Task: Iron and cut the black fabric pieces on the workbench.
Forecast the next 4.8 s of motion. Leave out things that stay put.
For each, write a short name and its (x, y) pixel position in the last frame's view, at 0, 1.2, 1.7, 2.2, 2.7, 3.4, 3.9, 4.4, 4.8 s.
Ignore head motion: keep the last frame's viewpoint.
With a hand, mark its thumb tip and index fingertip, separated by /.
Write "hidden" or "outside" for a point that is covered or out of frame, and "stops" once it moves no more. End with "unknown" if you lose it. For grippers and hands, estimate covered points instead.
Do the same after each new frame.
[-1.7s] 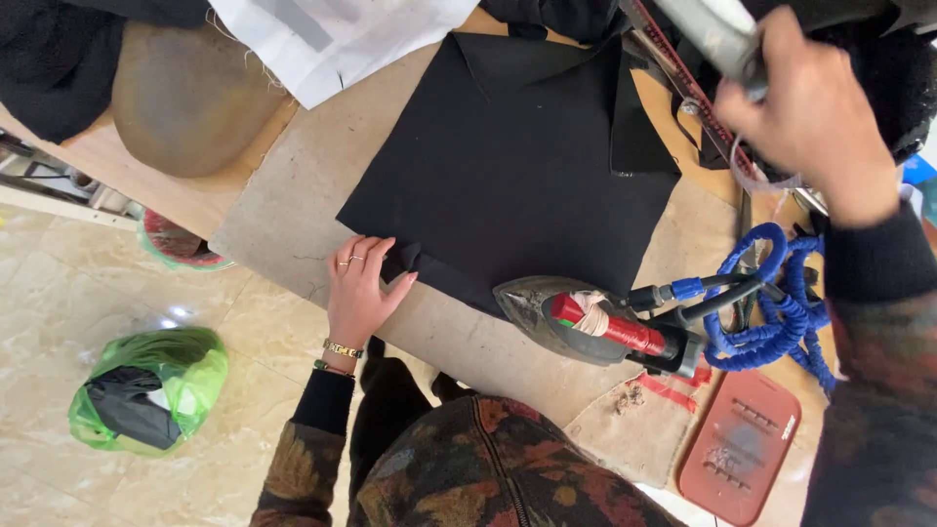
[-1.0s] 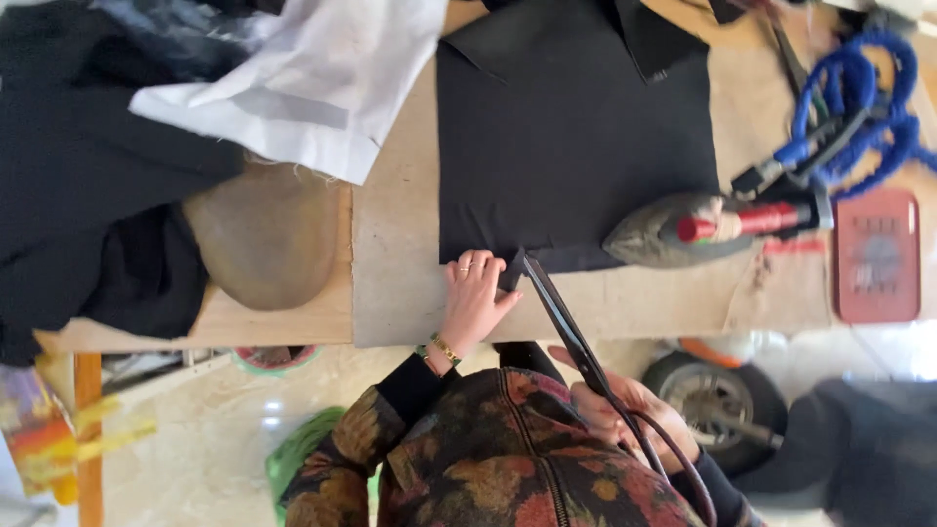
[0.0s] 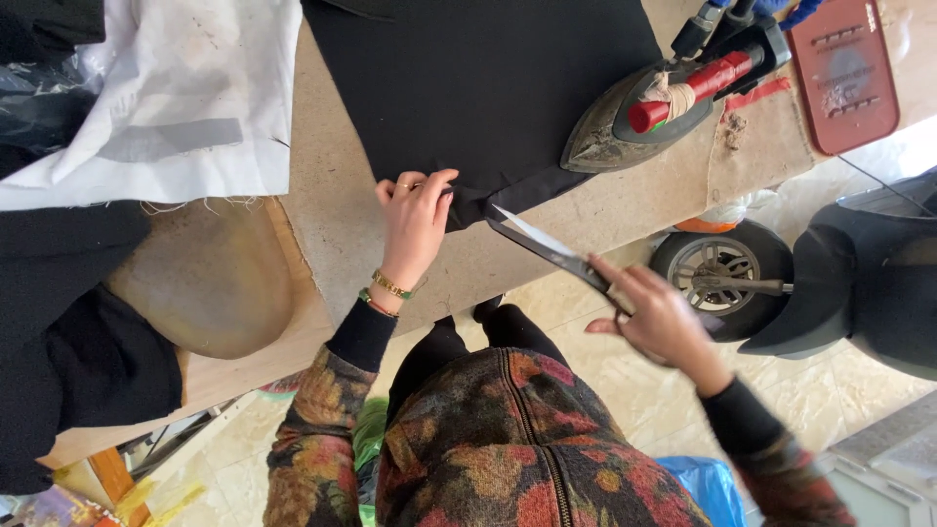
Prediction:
large scissors with red handles: (589, 272) (575, 206) (573, 210) (479, 247) (315, 179) (234, 178) stops
steam iron with red handle and blue hose: (659, 108) (659, 108) (659, 108) (659, 108) (659, 108) (659, 108) (594, 120) (591, 120) (570, 121)
small black fabric strip: (463, 202) (465, 196) (461, 195) (255, 207) (221, 214) stops
left hand: (448, 196)/(456, 178) (453, 193)/(461, 167) (456, 196)/(465, 170) (215, 224)/(198, 188) (273, 274)/(256, 264) (443, 260)/(425, 237) (490, 265)/(472, 216) (486, 268)/(468, 222) (481, 256)/(457, 224)
right hand: (585, 335)/(591, 258) (601, 252)/(571, 190) (602, 252)/(570, 197) (508, 283)/(482, 231) (338, 228)/(325, 187) (345, 170)/(326, 134) (602, 154)/(595, 109) (585, 117)/(612, 108) (574, 110)/(587, 95)

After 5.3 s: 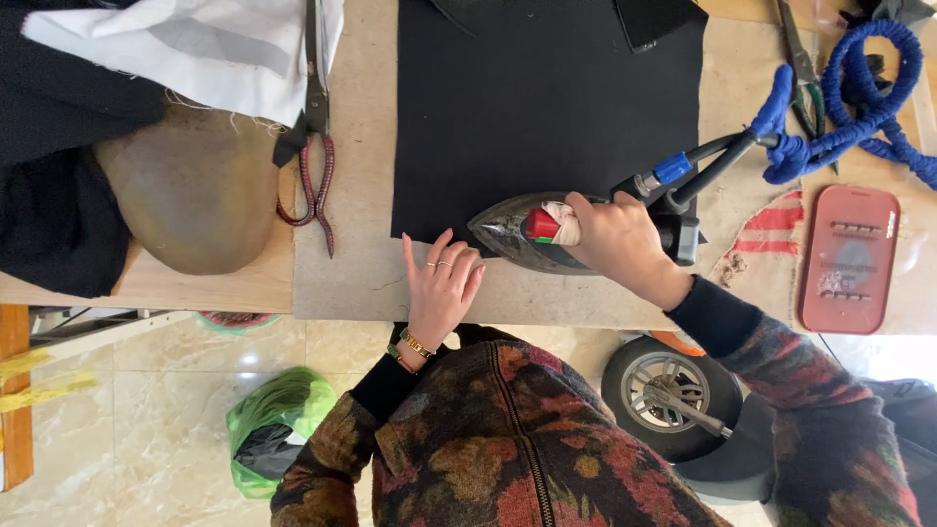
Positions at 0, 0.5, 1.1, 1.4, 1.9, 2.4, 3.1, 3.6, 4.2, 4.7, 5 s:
steam iron with red handle and blue hose: (571, 231) (575, 235) (572, 226) (578, 223) (571, 230) (562, 234) (562, 237) (550, 222) (522, 205) stops
left hand: (483, 264)/(475, 254) (439, 270)/(429, 239) (500, 289)/(504, 265) (504, 288)/(506, 262) (502, 285)/(502, 264) (492, 287)/(488, 271) (492, 290)/(489, 271) (478, 274)/(458, 245) (446, 265)/(418, 238) (457, 265)/(439, 241) (460, 268)/(441, 239)
right hand: (567, 223)/(577, 215) (551, 260)/(559, 229) (556, 211)/(567, 211) (563, 214)/(567, 208) (552, 227)/(560, 208) (549, 240)/(552, 223) (555, 231)/(565, 220) (534, 222)/(550, 188) (497, 205)/(513, 160) (503, 208)/(511, 173) (500, 208)/(513, 169)

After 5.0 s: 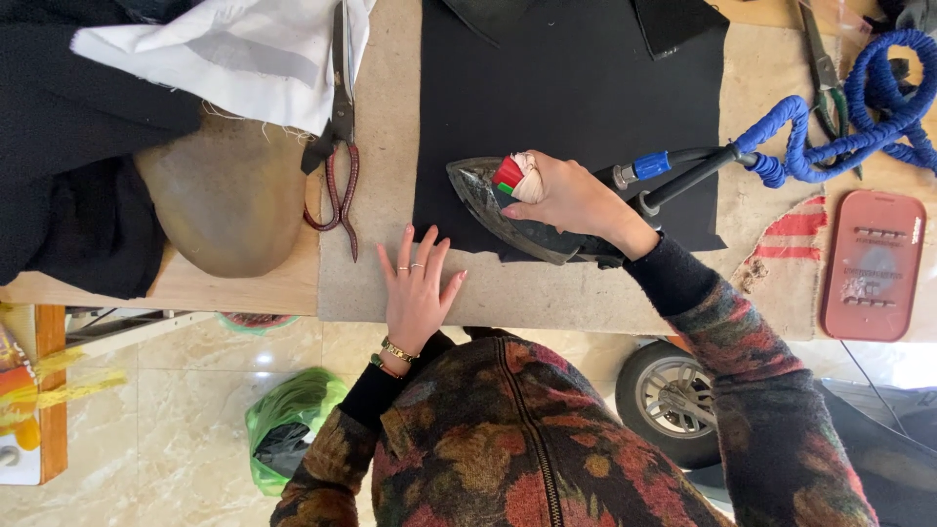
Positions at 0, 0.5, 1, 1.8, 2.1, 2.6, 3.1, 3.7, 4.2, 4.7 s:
steam iron with red handle and blue hose: (531, 206) (531, 202) (531, 201) (530, 196) (497, 213) stops
left hand: (465, 272)/(446, 243) (465, 269)/(449, 239) (464, 269)/(450, 239) (465, 269)/(448, 247) (463, 269)/(447, 247) (465, 277)/(458, 260) stops
right hand: (504, 213)/(517, 174) (504, 209)/(514, 167) (508, 211)/(521, 162) (508, 174)/(536, 145) (463, 209)/(493, 171) (465, 228)/(483, 203) (466, 225)/(477, 186) (466, 222)/(479, 173) stops

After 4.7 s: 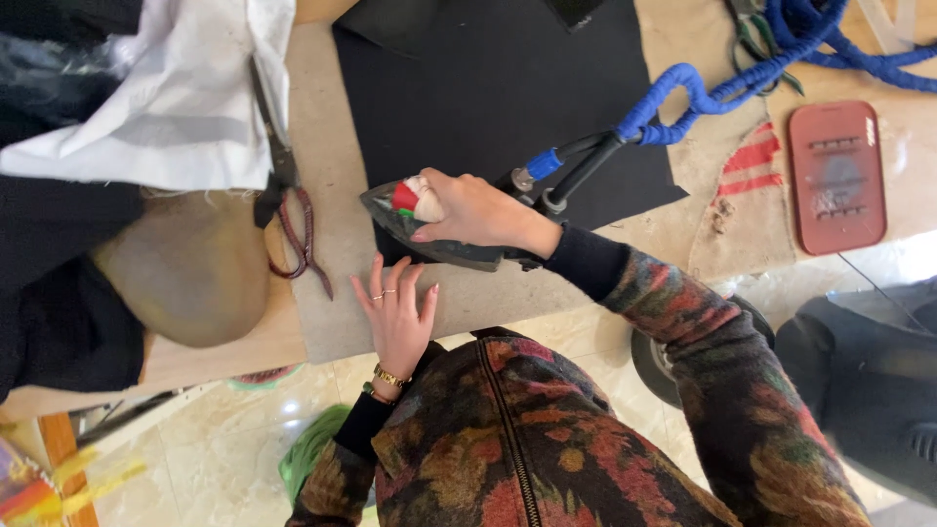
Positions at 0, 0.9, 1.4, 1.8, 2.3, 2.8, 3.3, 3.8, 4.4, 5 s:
steam iron with red handle and blue hose: (444, 224) (437, 222) (432, 233) (436, 256) (443, 251) (437, 252) (443, 249) (456, 260) (443, 210) (439, 210)
left hand: (435, 285)/(422, 268) (422, 292)/(402, 274) (414, 292)/(394, 276) (415, 299)/(395, 283) (417, 299)/(398, 283) (420, 299)/(399, 281) (418, 302)/(397, 283) (411, 310)/(384, 284) (429, 286)/(415, 262) (428, 286)/(415, 259)
right hand: (415, 237)/(419, 180) (409, 229)/(419, 186) (416, 252)/(415, 227) (426, 285)/(418, 260) (436, 255)/(434, 240) (431, 263)/(422, 257) (446, 269)/(426, 259) (452, 279)/(435, 266) (427, 217)/(421, 200) (426, 211)/(424, 191)

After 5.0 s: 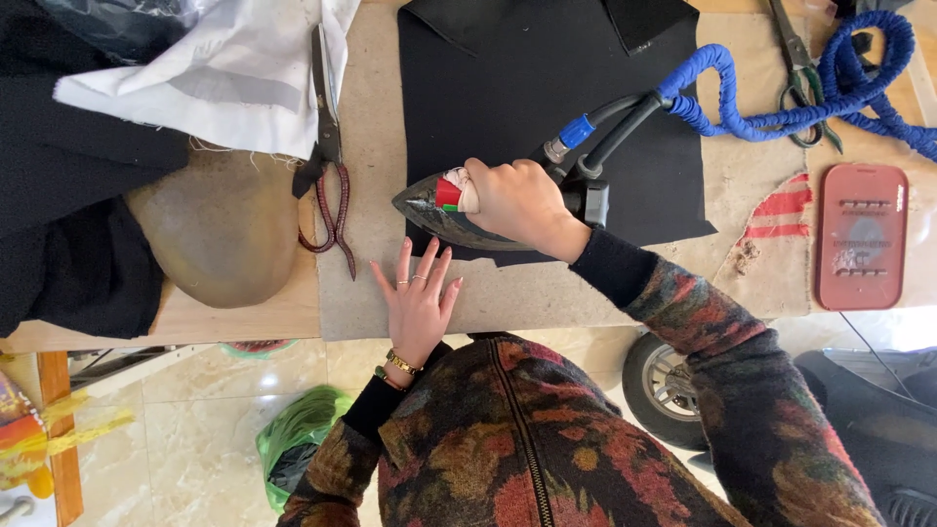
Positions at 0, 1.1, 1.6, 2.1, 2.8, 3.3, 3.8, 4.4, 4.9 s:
steam iron with red handle and blue hose: (486, 205) (482, 202) (482, 202) (482, 202) (481, 203) (497, 217) (499, 221) (491, 217) (514, 227)
left hand: (460, 278)/(451, 250) (453, 278)/(449, 260) (452, 277)/(447, 261) (451, 276)/(446, 263) (444, 279)/(432, 259) (442, 276)/(426, 257) (442, 277)/(424, 255) (442, 276)/(423, 253) (447, 273)/(420, 243)
right hand: (473, 204)/(475, 184) (471, 200)/(474, 182) (467, 200)/(472, 179) (469, 204)/(471, 178) (471, 203)/(470, 173) (492, 228)/(477, 216) (490, 234)/(470, 217) (481, 217)/(472, 198) (503, 227)/(508, 218)

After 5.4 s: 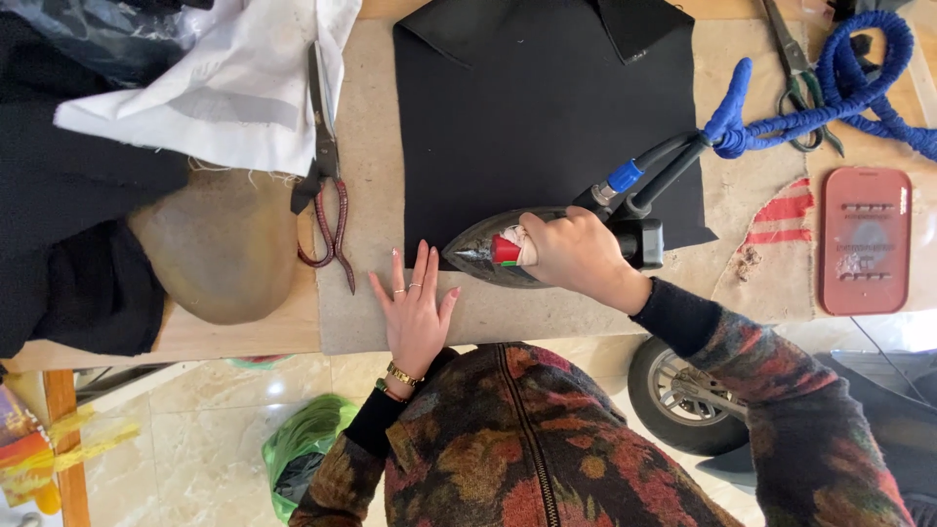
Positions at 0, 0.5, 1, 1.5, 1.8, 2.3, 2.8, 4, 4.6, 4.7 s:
steam iron with red handle and blue hose: (539, 247) (539, 244) (536, 243) (507, 237) (495, 235) stops
left hand: (459, 287)/(435, 250) (458, 284)/(434, 245) (453, 284)/(424, 246) (456, 286)/(419, 248) (456, 284)/(419, 247) (456, 286)/(417, 249) (454, 286)/(414, 250) (450, 288)/(401, 254) stops
right hand: (520, 245)/(539, 241) (512, 239)/(525, 231) (520, 243)/(517, 225) (492, 230)/(495, 220) (482, 234)/(480, 223) stops

